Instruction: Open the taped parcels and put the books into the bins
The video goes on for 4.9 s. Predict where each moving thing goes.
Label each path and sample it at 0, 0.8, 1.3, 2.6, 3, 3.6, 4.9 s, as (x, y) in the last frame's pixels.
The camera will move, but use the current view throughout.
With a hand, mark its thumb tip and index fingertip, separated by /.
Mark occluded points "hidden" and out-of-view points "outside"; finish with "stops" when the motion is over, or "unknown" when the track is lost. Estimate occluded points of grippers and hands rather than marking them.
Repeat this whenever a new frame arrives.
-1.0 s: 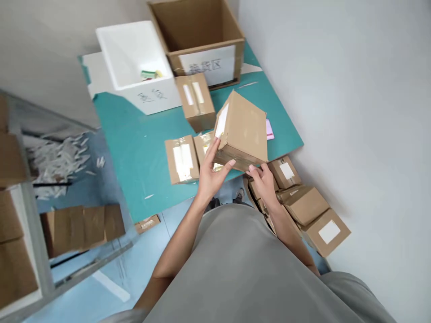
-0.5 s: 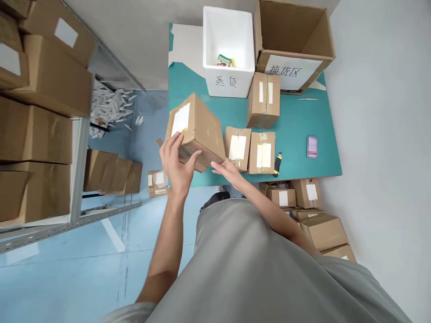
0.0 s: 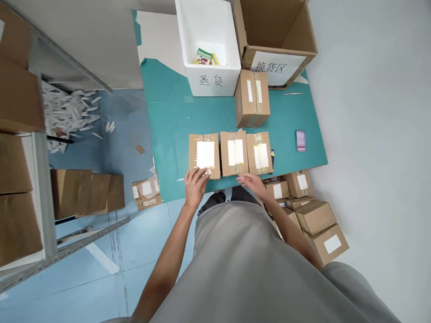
taped cardboard parcel with white label: (204, 155) (203, 147) (203, 146) hidden (204, 109) stops
taped cardboard parcel with white label: (234, 153) (234, 153) (234, 153) (228, 111) (231, 107) stops
taped cardboard parcel with white label: (259, 153) (253, 145) (250, 147) (253, 108) stops
cardboard parcel with two white strips: (253, 98) (253, 98) (255, 94) (276, 100) (276, 100) (277, 109) (236, 154)
left hand: (207, 177)/(209, 174) (218, 166)/(209, 158) (221, 156)/(210, 155) unknown
right hand: (240, 176)/(238, 177) (253, 140)/(267, 132) (241, 110)/(259, 99) (247, 122)/(266, 122) (263, 113)/(285, 117) (267, 127)/(287, 125) (262, 154)/(257, 152)

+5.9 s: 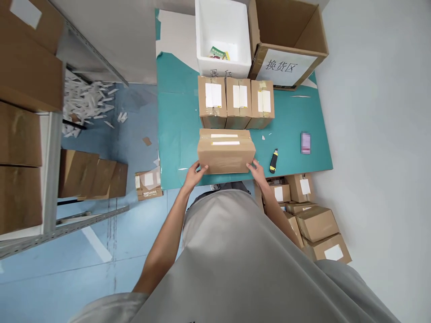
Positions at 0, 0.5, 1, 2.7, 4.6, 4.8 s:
cardboard parcel with two white strips: (226, 151) (224, 153) (223, 150) (217, 154) (237, 150) (233, 151)
left hand: (207, 166)/(206, 162) (198, 160)/(201, 162) (200, 165)/(198, 164) unknown
right hand: (246, 162)/(245, 158) (250, 161)/(245, 160) (244, 162)/(243, 162) (243, 159)/(237, 160) (263, 151)/(260, 158) (262, 151)/(259, 157)

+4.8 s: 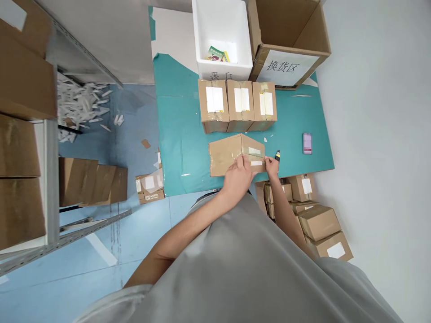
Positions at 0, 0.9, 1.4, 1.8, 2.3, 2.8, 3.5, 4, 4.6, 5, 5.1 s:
cardboard parcel with two white strips: (236, 155) (198, 159) (194, 158) (219, 159) (229, 153) (229, 158) (244, 143) (237, 142) (228, 154) stops
left hand: (254, 170)/(247, 155) (167, 170)/(167, 165) (166, 170)/(166, 168) (197, 165)/(193, 160) (207, 173)/(204, 172) (210, 179)/(208, 178) (255, 148)/(256, 145) (225, 146)/(222, 145) (201, 144)/(194, 146) (213, 121)/(204, 119) (217, 121)/(209, 120)
right hand: (265, 154)/(262, 159) (190, 176)/(190, 163) (175, 181)/(176, 165) (240, 159)/(239, 157) (250, 165)/(253, 165) (253, 172)/(254, 172) (268, 144)/(268, 150) (260, 145)/(261, 150) (260, 131)/(263, 133) (257, 119)/(271, 116) (261, 119)/(275, 115)

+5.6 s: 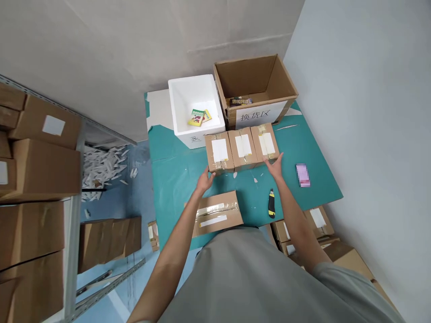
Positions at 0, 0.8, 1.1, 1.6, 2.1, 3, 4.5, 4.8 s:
black and yellow utility knife: (271, 204) (265, 204) (251, 203) (204, 223) (201, 223) (261, 205) (252, 213) (247, 209)
left hand: (216, 172)/(210, 166) (210, 219)/(191, 205) (206, 223)/(201, 205) stops
right hand: (263, 157)/(281, 153) (263, 196)/(267, 191) (248, 192)/(247, 190) (206, 223)/(211, 218) (205, 221)/(210, 215) (254, 204)/(257, 202) (242, 207)/(247, 207) (242, 206)/(248, 205)

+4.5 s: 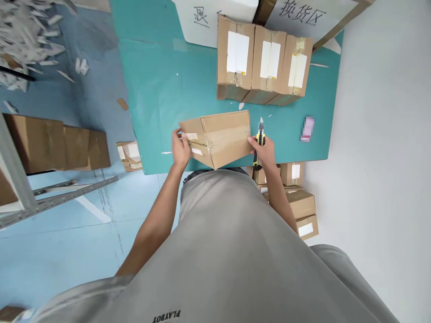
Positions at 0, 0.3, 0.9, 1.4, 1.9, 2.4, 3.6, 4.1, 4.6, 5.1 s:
cardboard parcel with two white strips: (217, 139) (224, 138) (224, 135) (224, 135) (225, 137) (227, 136) (232, 137) stops
black and yellow utility knife: (259, 144) (258, 138) (211, 151) (205, 148) (214, 169) (216, 168) (262, 141) (259, 148) stops
left hand: (186, 132)/(185, 128) (200, 132)/(201, 127) (205, 128)/(200, 124) (205, 128)/(201, 124) (203, 127)/(201, 123) (210, 150)/(197, 122) (220, 150)/(205, 119) (215, 142)/(212, 113) (212, 145)/(209, 117) (215, 167)/(210, 146)
right hand: (247, 137)/(251, 140) (249, 135)/(253, 138) (208, 154)/(212, 144) (200, 151)/(209, 142) (213, 175)/(218, 164) (219, 174)/(220, 161) (259, 143)/(259, 144) (256, 150)/(257, 149) stops

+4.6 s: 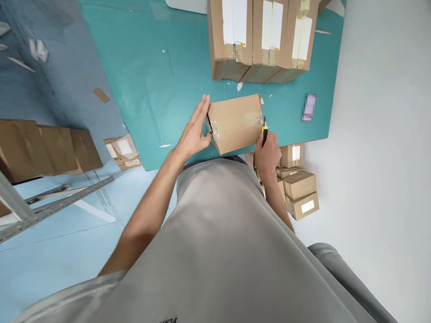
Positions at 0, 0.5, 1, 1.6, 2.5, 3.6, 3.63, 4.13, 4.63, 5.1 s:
black and yellow utility knife: (264, 133) (264, 134) (263, 140) (263, 133) (262, 132) (265, 145) stops
left hand: (217, 132)/(211, 100) (221, 155)/(214, 134) (222, 156)/(206, 119) (255, 135)/(260, 118) (254, 135)/(261, 117) (257, 136)/(263, 118) (257, 135)/(263, 118) (257, 135)/(262, 118) (259, 136)/(262, 118) (256, 133)/(261, 118)
right hand: (263, 135)/(263, 133) (264, 136)/(263, 133) (261, 143)/(261, 139) (263, 135)/(262, 126) (263, 134)/(263, 125) (265, 148)/(267, 139) (265, 147)/(267, 138) (264, 148)/(266, 141) (264, 143)/(267, 136) (265, 144)/(266, 138)

